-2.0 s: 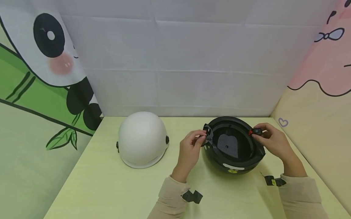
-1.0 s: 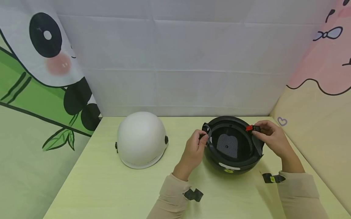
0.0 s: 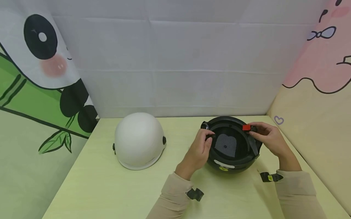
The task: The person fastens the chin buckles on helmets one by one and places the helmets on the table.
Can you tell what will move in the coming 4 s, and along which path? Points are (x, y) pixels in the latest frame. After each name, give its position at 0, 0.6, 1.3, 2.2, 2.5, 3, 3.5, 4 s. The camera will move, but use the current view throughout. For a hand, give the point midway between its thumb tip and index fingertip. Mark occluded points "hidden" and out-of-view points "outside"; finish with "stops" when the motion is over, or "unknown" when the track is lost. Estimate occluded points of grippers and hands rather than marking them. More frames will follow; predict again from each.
left hand: (208, 136) (215, 136) (221, 129) (226, 131) (227, 132) (228, 133) (230, 135) (226, 134)
right hand: (243, 130) (243, 131) (242, 131) (238, 132) (237, 133) (236, 134) (233, 135) (237, 133)

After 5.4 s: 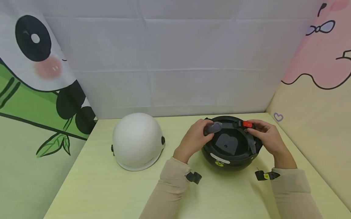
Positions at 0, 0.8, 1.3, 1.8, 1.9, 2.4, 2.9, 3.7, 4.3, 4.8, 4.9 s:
left hand: (208, 129) (222, 120) (223, 127) (226, 131) (227, 133) (243, 151) (242, 160) (242, 157) (238, 153) (238, 149) (238, 149)

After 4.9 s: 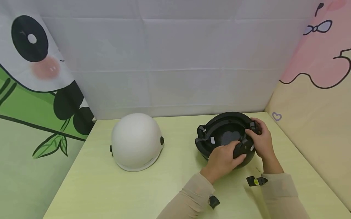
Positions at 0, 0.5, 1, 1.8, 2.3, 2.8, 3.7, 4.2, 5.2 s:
black helmet: (227, 140) (228, 138) (230, 136) (228, 138) (227, 138) (228, 136) (225, 134) (222, 134) (225, 132)
left hand: (237, 148) (233, 143) (231, 141) (225, 143) (229, 139) (228, 140) (229, 143) (226, 142) (217, 137)
right hand: (242, 123) (240, 116) (236, 113) (228, 114) (225, 114) (231, 111) (237, 120) (235, 119) (223, 111)

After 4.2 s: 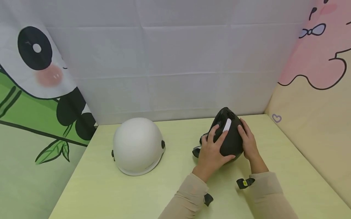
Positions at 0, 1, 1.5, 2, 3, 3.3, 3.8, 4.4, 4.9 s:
black helmet: (222, 136) (225, 134) (223, 134) (223, 134) (219, 133) (217, 133) (216, 135) (222, 140) (235, 135)
left hand: (226, 144) (217, 139) (213, 138) (212, 137) (210, 133) (217, 134) (214, 132) (215, 139) (222, 139)
right hand: (234, 121) (222, 114) (216, 113) (219, 113) (231, 120) (229, 120) (228, 120) (225, 120) (233, 118)

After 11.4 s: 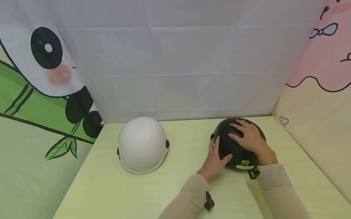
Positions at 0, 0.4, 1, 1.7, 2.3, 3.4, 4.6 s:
left hand: (219, 144) (214, 144) (200, 141) (185, 140) (176, 139) (158, 136) (145, 132)
right hand: (225, 130) (222, 130) (213, 132) (204, 134) (197, 136) (177, 144) (161, 144)

